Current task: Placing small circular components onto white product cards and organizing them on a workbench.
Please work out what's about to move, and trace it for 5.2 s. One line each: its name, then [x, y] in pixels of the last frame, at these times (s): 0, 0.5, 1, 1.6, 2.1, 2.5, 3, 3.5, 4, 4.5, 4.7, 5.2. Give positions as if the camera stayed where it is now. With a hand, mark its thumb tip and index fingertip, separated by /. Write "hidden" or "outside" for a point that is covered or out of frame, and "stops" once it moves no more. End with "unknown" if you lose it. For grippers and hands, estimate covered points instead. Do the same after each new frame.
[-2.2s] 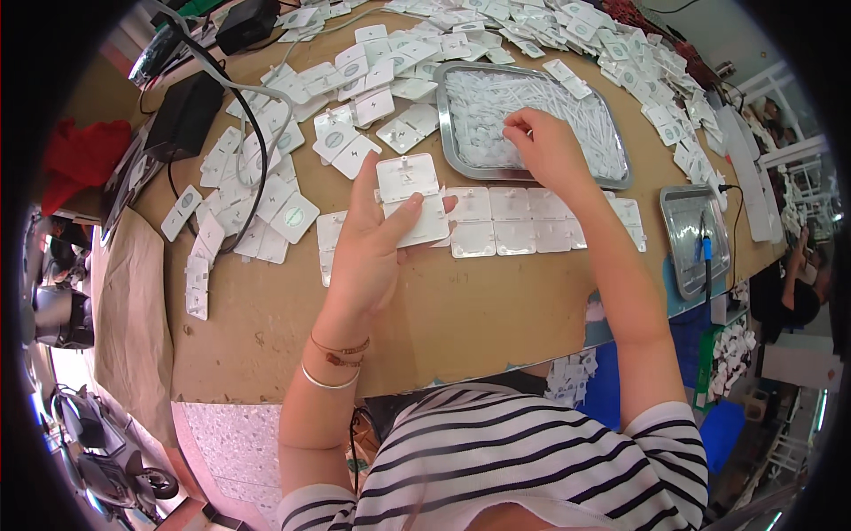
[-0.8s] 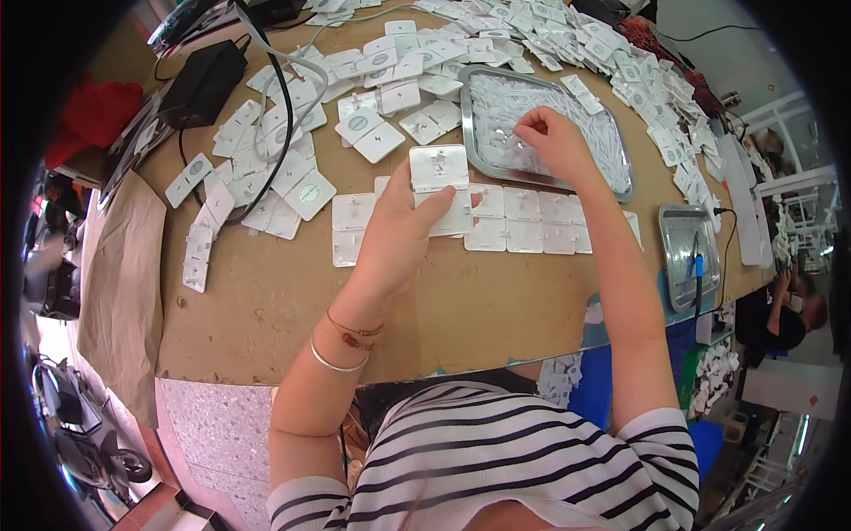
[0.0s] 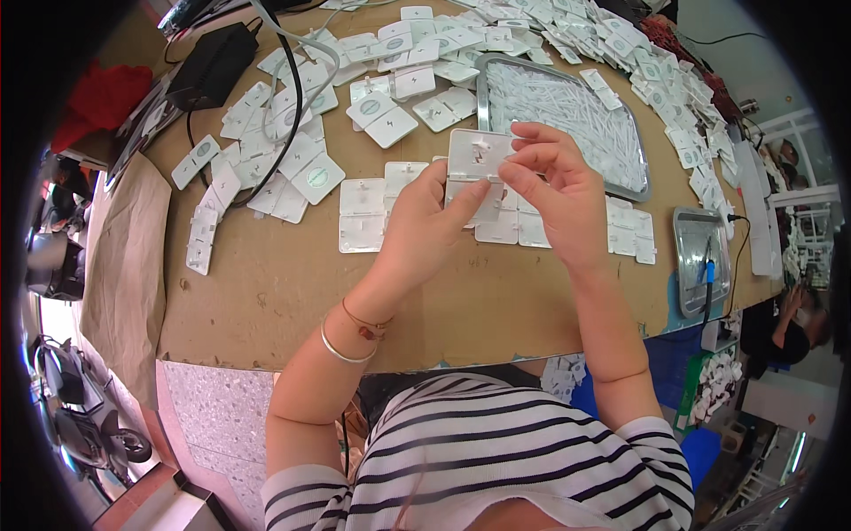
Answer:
white folding product card: [476, 177] [486, 184] [491, 180] [650, 217] [671, 253] [632, 289] [636, 290] [641, 292] [650, 296] stops
white folding product card: [382, 119] [382, 119] [382, 119] [382, 119] [358, 109] [390, 122] [459, 171] [491, 178] [513, 192] [513, 195] [512, 186] [467, 179]
left hand: [482, 181]/[482, 179] [492, 198]/[483, 192] [492, 189]/[477, 182] [421, 137]/[379, 110] [357, 112]/[315, 87] [390, 113]/[385, 99] [461, 165]/[442, 140] [495, 191]/[486, 174] [513, 206]/[506, 185] [507, 193]/[505, 187] [494, 182]/[492, 175] [467, 172]/[471, 161]
right hand: [510, 169]/[509, 159] [500, 164]/[517, 156] [507, 176]/[498, 185] [658, 224]/[655, 216] [681, 255]/[680, 252] [650, 282]/[650, 283] [588, 134]/[595, 135] [576, 146]/[579, 142] [536, 215]/[541, 209] [530, 211]/[536, 203] [525, 208]/[526, 200] [534, 127]/[536, 123]

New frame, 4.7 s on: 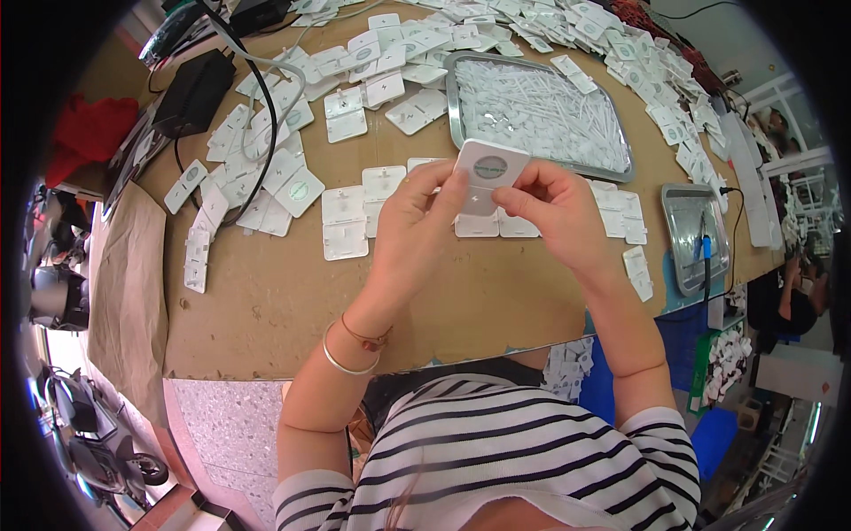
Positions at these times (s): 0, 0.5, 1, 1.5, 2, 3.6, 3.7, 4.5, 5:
white folding product card: [484, 179] [438, 176] [437, 176] [441, 176] [456, 184] [643, 276] stops
white folding product card: [346, 114] [346, 114] [346, 114] [346, 114] [346, 114] hidden hidden [432, 129] [485, 165]
left hand: [462, 177]/[463, 171] [437, 171]/[442, 160] [441, 171]/[443, 156] [446, 171]/[450, 155] [464, 180]/[463, 157] [394, 104]/[352, 93] [387, 106]/[345, 96] [427, 128]/[415, 114] [485, 171]/[486, 160]
right hand: [499, 200]/[500, 191] [508, 119]/[510, 115] [506, 114]/[510, 110] [499, 150]/[492, 136] [479, 169]/[484, 164] [645, 252]/[654, 245] [638, 241]/[647, 233] [539, 113]/[537, 108] [509, 180]/[509, 169]

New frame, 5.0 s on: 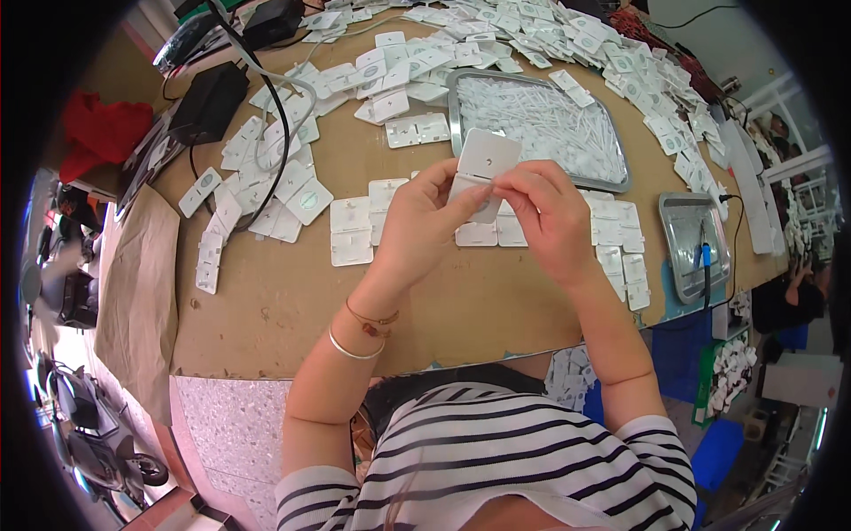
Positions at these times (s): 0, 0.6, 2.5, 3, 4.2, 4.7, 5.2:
white folding product card: [483, 177] [486, 183] [445, 172] [476, 188] [514, 213] [530, 272] [554, 287]
left hand: [482, 182]/[484, 172] [476, 179]/[481, 178] [440, 153]/[477, 171] [449, 159]/[498, 180] [524, 222]/[516, 209] [535, 280]/[520, 253] [549, 298]/[528, 300]
right hand: [506, 191]/[505, 180] [501, 189]/[497, 187] [541, 210]/[546, 210] [514, 188]/[515, 176] [534, 202]/[542, 170] [556, 274]/[566, 240] [601, 275]/[604, 248]

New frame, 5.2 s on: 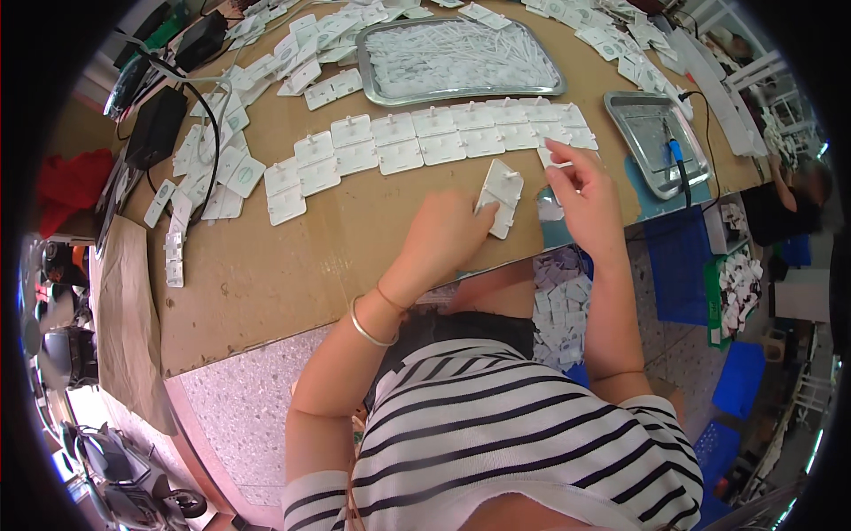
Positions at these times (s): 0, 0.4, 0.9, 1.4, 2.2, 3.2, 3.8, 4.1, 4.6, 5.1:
white folding product card: [499, 198] [531, 185] [522, 187] stops
white folding product card: [334, 89] [334, 89] [348, 95] [368, 103] [386, 103] [385, 106] [334, 112] [330, 113] [363, 116] [370, 110]
left hand: [497, 211]/[479, 221] [490, 154]/[465, 168] [319, 86]/[303, 82] [356, 104]/[362, 98] [375, 107]/[386, 105] [374, 116]/[376, 118] [342, 110]/[356, 100] [333, 110]/[345, 100] [356, 108]/[368, 99] [375, 109]/[380, 102]
right hand: [548, 175]/[544, 146] [575, 170]/[577, 148] [494, 68]/[496, 58] [447, 69]/[445, 62] [413, 104]/[413, 103] [413, 120]/[412, 119] [432, 73]/[422, 62] [423, 72]/[433, 70] [397, 95]/[392, 89] [393, 92]/[394, 89]

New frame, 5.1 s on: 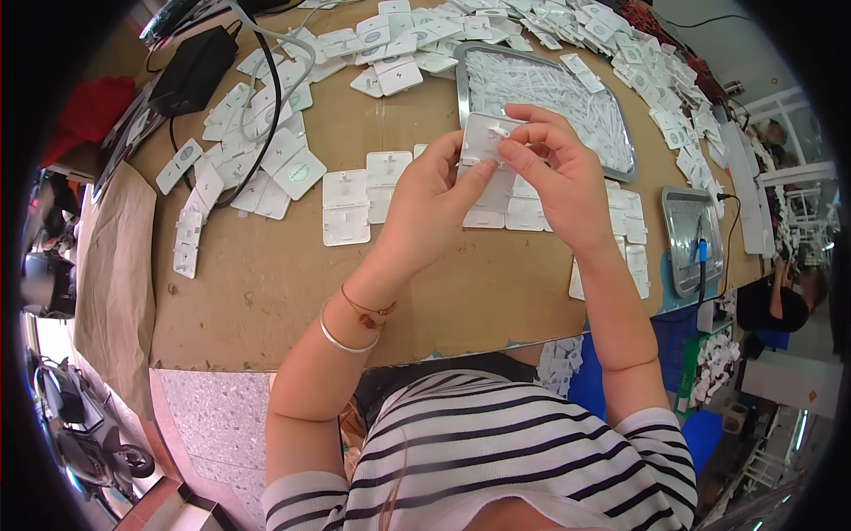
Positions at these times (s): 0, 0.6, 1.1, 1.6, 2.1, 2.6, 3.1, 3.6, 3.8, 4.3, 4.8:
white folding product card: [487, 162] [494, 169] [524, 200] [568, 237] [553, 263] stops
white folding product card: [399, 74] [399, 74] [399, 74] [399, 74] [399, 74] [416, 80] [442, 91] [449, 141] [459, 146] [449, 143] [469, 145]
left hand: [491, 162]/[487, 147] [497, 168]/[493, 155] [509, 201]/[491, 204] [545, 237]/[518, 241] [548, 258]/[513, 265] [401, 81]/[375, 66] [395, 91]/[405, 80] [444, 146]/[438, 125] [450, 148]/[443, 133] [448, 149]/[434, 135] [470, 153]/[466, 140]
right hand: [511, 148]/[510, 143] [508, 154]/[512, 147] [532, 184]/[558, 163] [568, 217]/[589, 186] [613, 233]/[618, 215] [589, 183]/[589, 167] [533, 106]/[534, 101] [532, 101]/[531, 97] [531, 101]/[531, 98] [529, 97]/[524, 90] [495, 160]/[485, 146]

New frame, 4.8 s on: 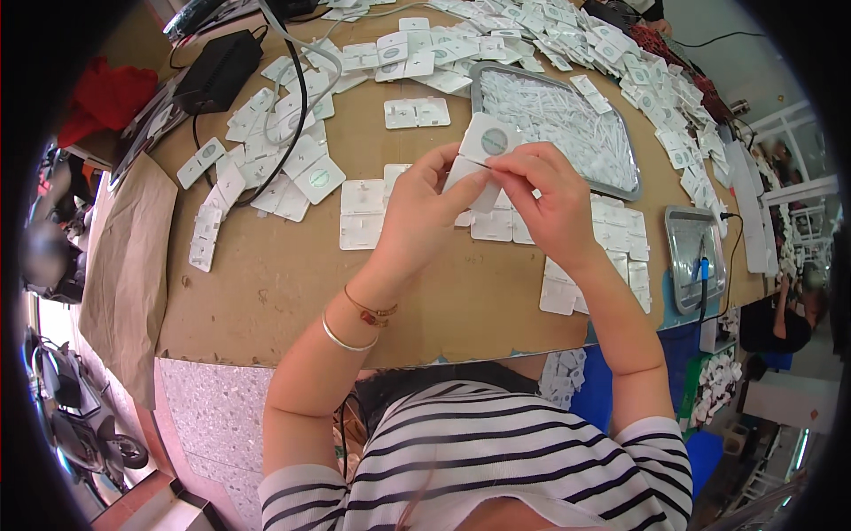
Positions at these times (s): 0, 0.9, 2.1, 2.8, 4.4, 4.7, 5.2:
white folding product card: [481, 161] [488, 162] [512, 93] [508, 100] [488, 167] [496, 177] [505, 180]
left hand: [482, 168]/[478, 156] [475, 158]/[484, 157] [445, 177]/[452, 149] [496, 92]/[470, 72] [493, 174]/[481, 165] [504, 188]/[491, 173] [512, 199]/[498, 180]
right hand: [505, 176]/[496, 162] [513, 172]/[508, 168] [545, 116]/[546, 108] [511, 123]/[517, 82] [533, 187]/[538, 173] [519, 170]/[525, 163] [524, 169]/[542, 161]

